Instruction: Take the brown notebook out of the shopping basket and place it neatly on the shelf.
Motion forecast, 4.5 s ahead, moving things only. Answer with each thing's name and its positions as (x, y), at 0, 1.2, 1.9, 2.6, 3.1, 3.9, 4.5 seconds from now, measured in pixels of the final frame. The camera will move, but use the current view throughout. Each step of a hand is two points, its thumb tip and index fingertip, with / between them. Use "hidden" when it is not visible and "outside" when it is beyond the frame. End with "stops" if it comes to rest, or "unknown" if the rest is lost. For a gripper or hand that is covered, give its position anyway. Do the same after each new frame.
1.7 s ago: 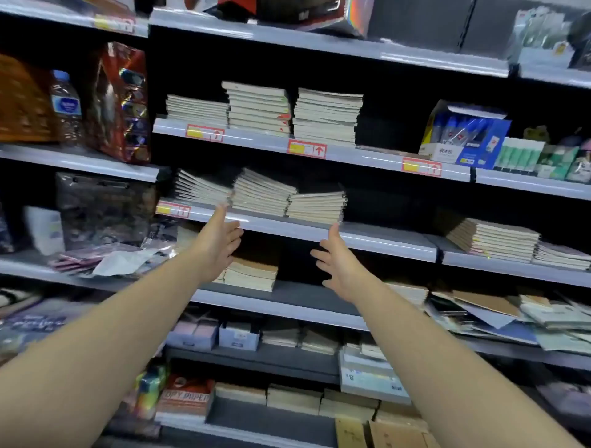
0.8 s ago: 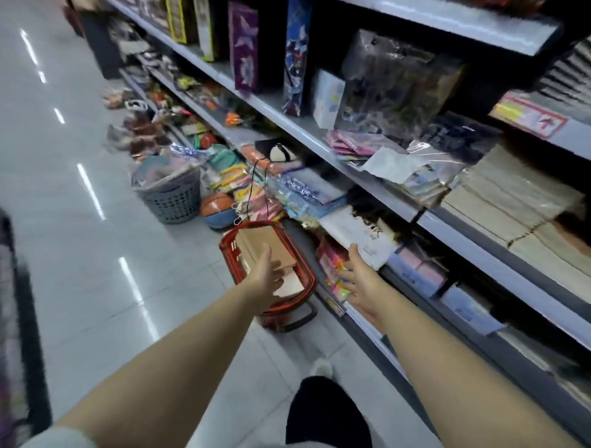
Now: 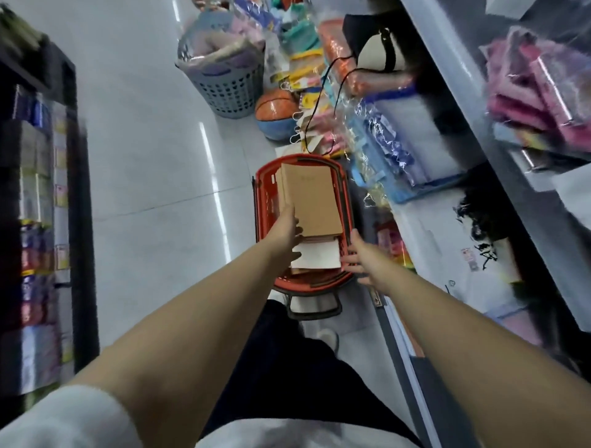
brown notebook: (310, 200) (309, 199) (312, 217) (325, 383) outside hidden hidden
left hand: (289, 196)/(300, 220) (302, 212)/(288, 216) (297, 238)/(297, 227) (274, 390)/(282, 393) outside unknown
right hand: (352, 226)/(346, 244) (323, 218)/(326, 227) (358, 233)/(346, 242) (351, 437)/(349, 416) outside unknown

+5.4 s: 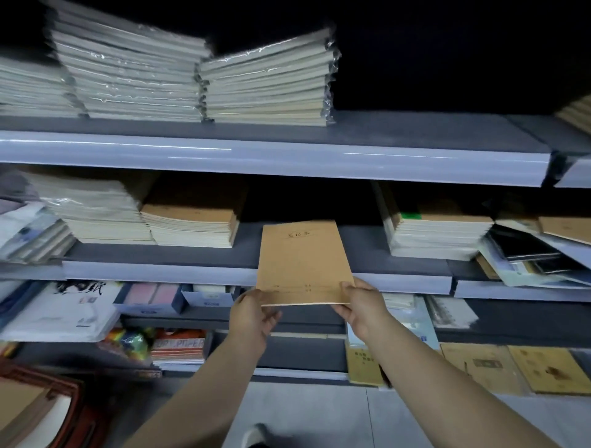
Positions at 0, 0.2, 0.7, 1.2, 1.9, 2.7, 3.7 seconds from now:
red shopping basket: (42, 411) (42, 411) (42, 411) (42, 411) (42, 411) (42, 411) (15, 429)
brown notebook: (304, 261) (288, 244) (270, 226) (268, 225) (254, 228) hidden hidden
left hand: (266, 293)/(269, 287) (255, 271)/(258, 268) (240, 248)/(252, 250) (228, 243)/(239, 247) (178, 279)/(204, 278) outside/(1, 391) outside
right hand: (343, 285)/(337, 276) (324, 262)/(321, 257) (297, 238)/(296, 233) (293, 216)/(307, 224) (279, 255)/(271, 270) (14, 390)/(26, 405) outside

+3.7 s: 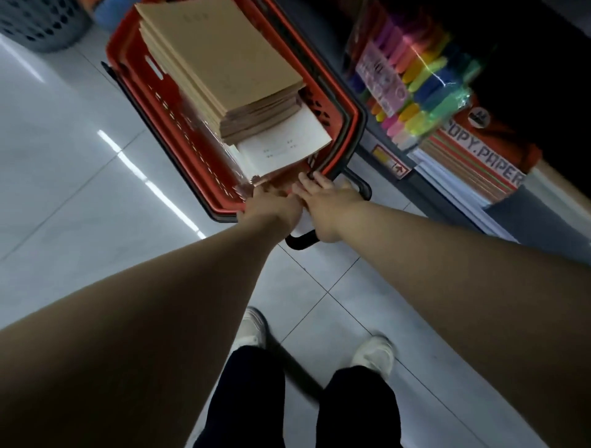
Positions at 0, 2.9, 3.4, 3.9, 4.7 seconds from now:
red shopping basket: (235, 115) (561, 355) stops
brown notebook: (220, 54) (461, 338) (470, 323) (477, 310) (529, 290)
right hand: (324, 222)/(295, 177) (574, 437)/(572, 439) unknown

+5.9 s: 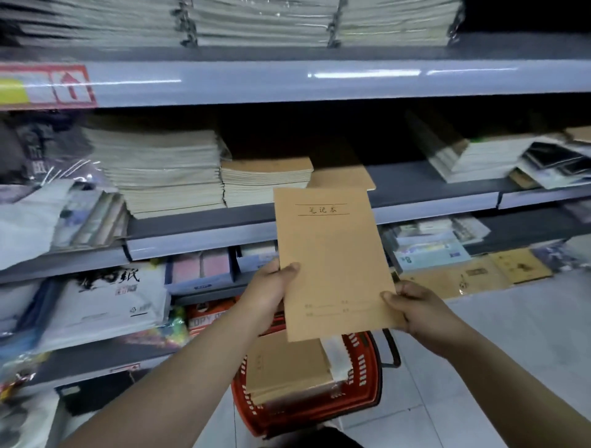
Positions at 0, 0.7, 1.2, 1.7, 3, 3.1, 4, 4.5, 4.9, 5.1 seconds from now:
brown notebook: (334, 261) (364, 193) (348, 181) (338, 174) (338, 168) stops
brown notebook: (284, 362) (284, 362) (284, 362) (284, 362) (284, 362) (284, 362) (284, 362) (292, 349) stops
left hand: (296, 264)/(305, 258) (344, 212)/(345, 205) (335, 201)/(331, 196) (335, 192)/(325, 192) (307, 233)/(318, 237) (298, 253)/(307, 258) (296, 349)/(295, 354) (297, 367)/(301, 377) (293, 366)/(298, 367) (287, 368)/(291, 364)
right hand: (383, 292)/(382, 300) (402, 203)/(402, 200) (382, 193)/(383, 193) (368, 188)/(367, 188) (355, 225)/(341, 247) (342, 246)/(331, 269) (324, 340)/(325, 361) (325, 368)/(326, 375) (311, 358)/(311, 364) (304, 368)/(303, 373)

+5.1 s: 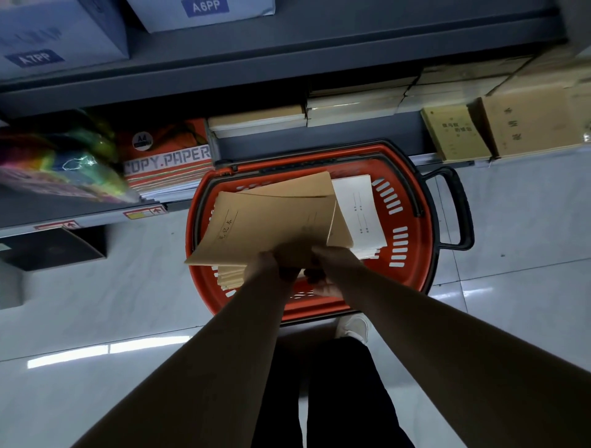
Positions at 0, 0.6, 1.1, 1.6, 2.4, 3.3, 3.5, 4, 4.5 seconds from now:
brown notebook: (266, 229) (303, 225) (384, 139) hidden hidden hidden hidden hidden hidden
left hand: (277, 247)/(285, 241) (298, 254)/(296, 238) (352, 166)/(350, 144) unknown
right hand: (307, 251)/(305, 259) (385, 222)/(398, 226) (522, 161)/(499, 184) unknown

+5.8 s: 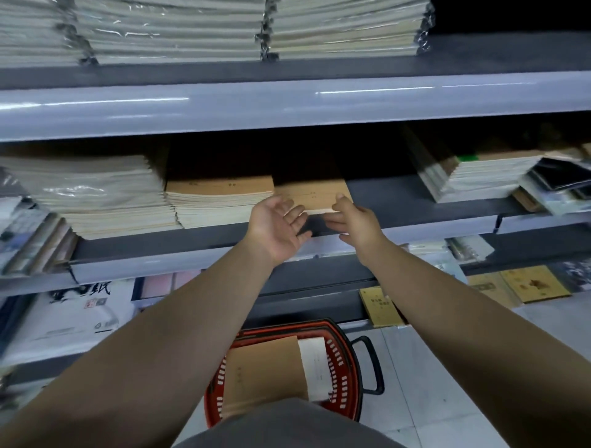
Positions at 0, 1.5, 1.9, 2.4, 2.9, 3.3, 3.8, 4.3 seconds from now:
brown notebook: (264, 371) (264, 371) (264, 371) (264, 371) (261, 376) (260, 371) (266, 370) (291, 381)
left hand: (286, 198)/(303, 200) (270, 335)/(278, 343) (273, 358)/(274, 370) (267, 389)/(269, 400) (268, 391)/(273, 396) (271, 380)/(274, 382) (276, 378)/(276, 376) (274, 394)/(275, 385)
right hand: (338, 195)/(330, 208) (320, 335)/(314, 350) (315, 350)/(309, 366) (311, 374)/(308, 388) (308, 370)/(301, 385) (310, 376)/(305, 386) (319, 381)/(311, 396) (344, 352)/(329, 359)

